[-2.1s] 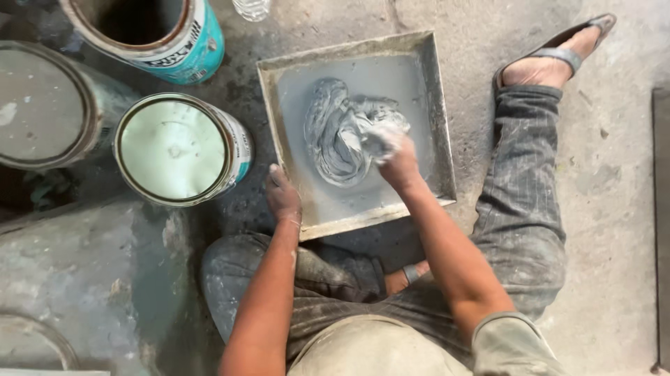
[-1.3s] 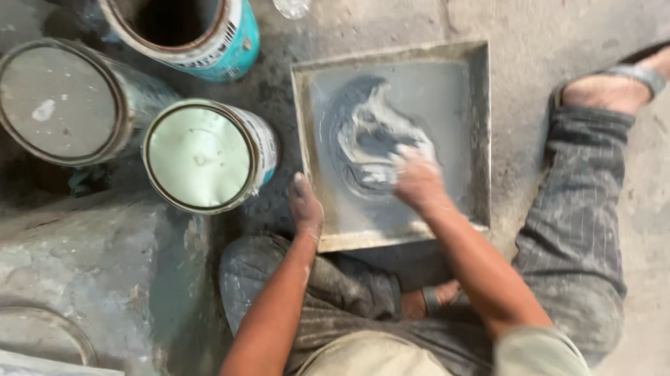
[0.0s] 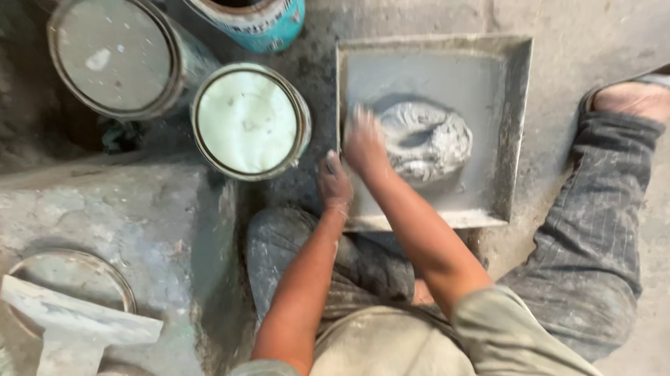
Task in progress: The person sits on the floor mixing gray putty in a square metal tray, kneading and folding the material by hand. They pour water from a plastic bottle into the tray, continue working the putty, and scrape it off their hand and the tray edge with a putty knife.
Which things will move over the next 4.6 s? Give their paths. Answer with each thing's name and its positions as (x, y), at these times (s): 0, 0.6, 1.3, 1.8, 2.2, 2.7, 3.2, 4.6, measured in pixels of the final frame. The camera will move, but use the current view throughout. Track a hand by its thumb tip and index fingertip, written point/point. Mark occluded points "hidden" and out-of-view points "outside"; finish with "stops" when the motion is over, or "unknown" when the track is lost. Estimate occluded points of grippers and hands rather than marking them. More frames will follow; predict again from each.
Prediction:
lump of gray putty: (422, 141) (425, 144) (408, 123) (420, 130) (417, 116) (409, 119) (414, 117) (405, 127)
left hand: (332, 153)/(335, 155) (328, 150)/(327, 152) (323, 157)/(324, 158) (334, 150)/(335, 155) (343, 136)/(339, 139) (336, 137)/(334, 141) (226, 149)/(236, 133) (215, 153)/(212, 152)
right hand: (347, 135)/(351, 119) (467, 142)/(474, 145) (410, 162)/(412, 159) (356, 118)/(358, 99) (442, 149)/(429, 139) (428, 139)/(431, 123) (413, 154)/(411, 138) (420, 163)/(412, 145)

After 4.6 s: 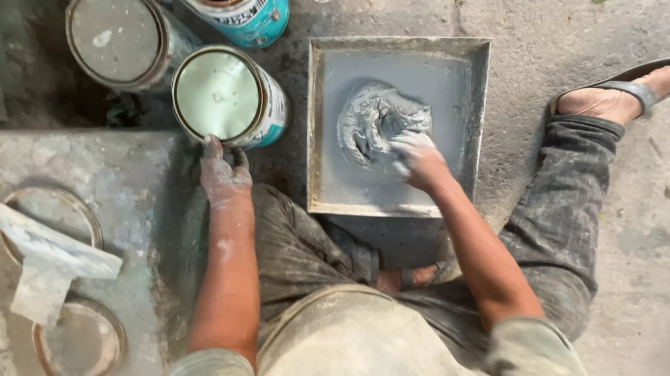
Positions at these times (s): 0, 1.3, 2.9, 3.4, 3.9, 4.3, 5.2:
paint can with pale green contents: (226, 97) (234, 104) hidden hidden outside hidden hidden
lump of gray putty: (384, 125) (388, 137) (384, 112) (382, 114) (393, 119) (395, 121) (382, 143)
left hand: (206, 139)/(206, 139) (205, 136)/(231, 130) unknown
right hand: (398, 161)/(392, 143) (337, 155)/(333, 142) (423, 76)/(424, 80) (410, 103)/(404, 95) (412, 119)/(411, 115) (431, 135)/(439, 133) (389, 83)/(381, 76)

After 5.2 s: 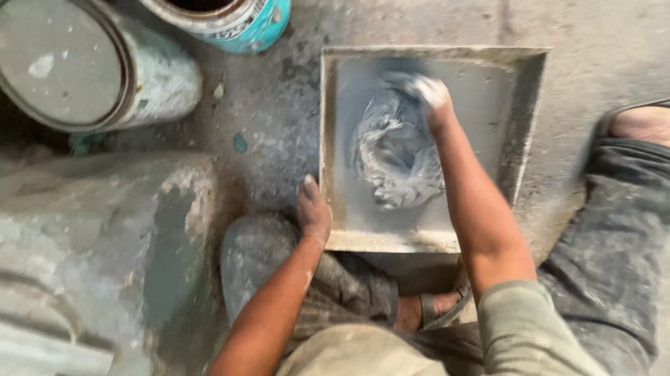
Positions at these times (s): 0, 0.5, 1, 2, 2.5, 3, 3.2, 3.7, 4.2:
lump of gray putty: (396, 155) (396, 158) (418, 152) (408, 158) (410, 136) (410, 140) (397, 143) (422, 137) (421, 143)
left hand: (310, 178)/(314, 179) (313, 173)/(317, 175) (321, 165)/(325, 167) (315, 164)/(318, 164) (308, 170)/(312, 172) (312, 170)/(315, 172) (313, 168)/(316, 169) (318, 166)/(320, 166) (313, 168)/(316, 168)
right hand: (407, 86)/(397, 76) (423, 155)/(417, 147) (367, 190)/(362, 177) (452, 159)/(465, 146) (450, 134)/(447, 124) (420, 143)/(423, 141) (410, 82)/(426, 89) (411, 187)/(400, 176) (411, 217)/(384, 206)

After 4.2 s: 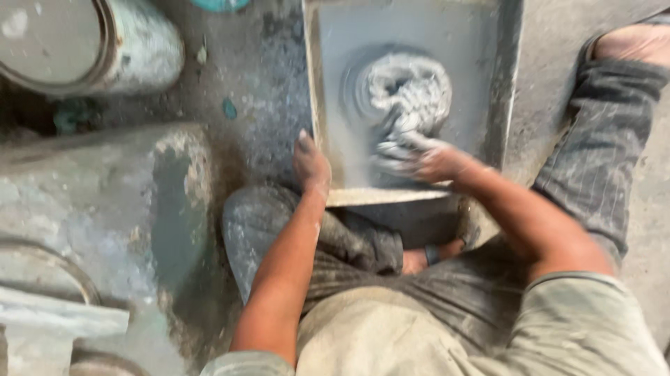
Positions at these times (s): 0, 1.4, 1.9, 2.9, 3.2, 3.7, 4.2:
lump of gray putty: (408, 96) (410, 91) (410, 96) (394, 90) (387, 102) (410, 93) (404, 91)
right hand: (406, 170)/(378, 163) (465, 111)/(469, 107) (475, 85)/(456, 81) (389, 110)/(389, 96) (389, 38)/(402, 42) (420, 151)/(424, 147) (453, 126)/(464, 113)

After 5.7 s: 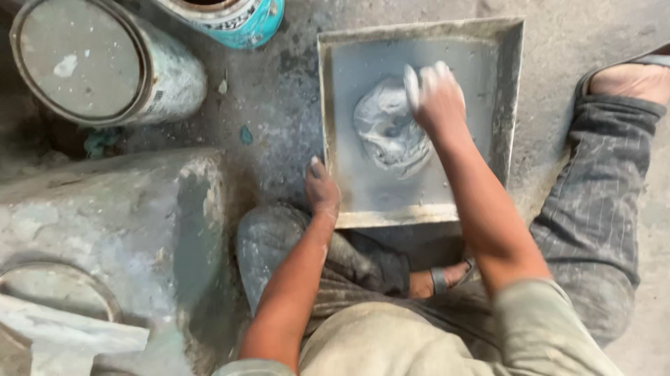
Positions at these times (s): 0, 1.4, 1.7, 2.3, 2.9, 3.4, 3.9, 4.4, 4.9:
lump of gray putty: (390, 125) (404, 123) (406, 119) (398, 119) (402, 119) (400, 125) (395, 117) (402, 102) (393, 95)
left hand: (315, 158)/(318, 161) (313, 155)/(316, 157) (312, 156)/(313, 156) (313, 158)/(314, 161) (320, 155)/(323, 156) (319, 151)/(321, 153) (316, 154)/(320, 156) (314, 155)/(318, 158) (311, 235)/(288, 208)
right hand: (403, 82)/(414, 84) (461, 129)/(445, 128) (447, 126)/(453, 118) (397, 148)/(389, 131) (360, 160)/(359, 149) (453, 128)/(461, 134) (434, 122)/(431, 115) (429, 79)/(426, 72) (399, 131)/(390, 112)

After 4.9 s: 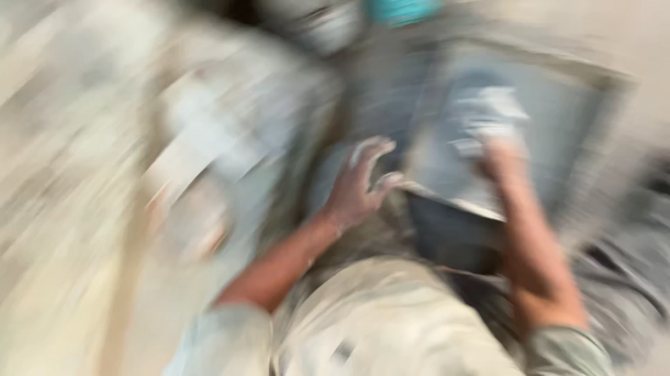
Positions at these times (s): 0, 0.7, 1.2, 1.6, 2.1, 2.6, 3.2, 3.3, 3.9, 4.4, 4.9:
wide metal putty knife: (202, 141) (171, 105) (371, 191) (373, 170) (374, 171) (383, 165) (500, 175) (513, 184) (510, 186) (517, 195) (520, 185)
left hand: (388, 175)/(380, 147) (208, 155)/(166, 121) (367, 207)/(387, 201) (361, 173)/(386, 190) (361, 169)/(388, 192) (365, 166)/(389, 191) (467, 193)/(466, 179) (486, 197)/(480, 182) (498, 177)/(495, 171) (498, 189)/(497, 177) (498, 184)/(495, 168)
right hand: (475, 150)/(474, 131) (604, 166)/(567, 139) (515, 146)/(508, 157) (495, 116)/(480, 117) (525, 129)/(525, 127) (520, 96)/(504, 98) (625, 128)/(557, 103) (618, 127)/(554, 107) (573, 126)/(547, 119) (571, 140)/(543, 133) (615, 152)/(551, 129)

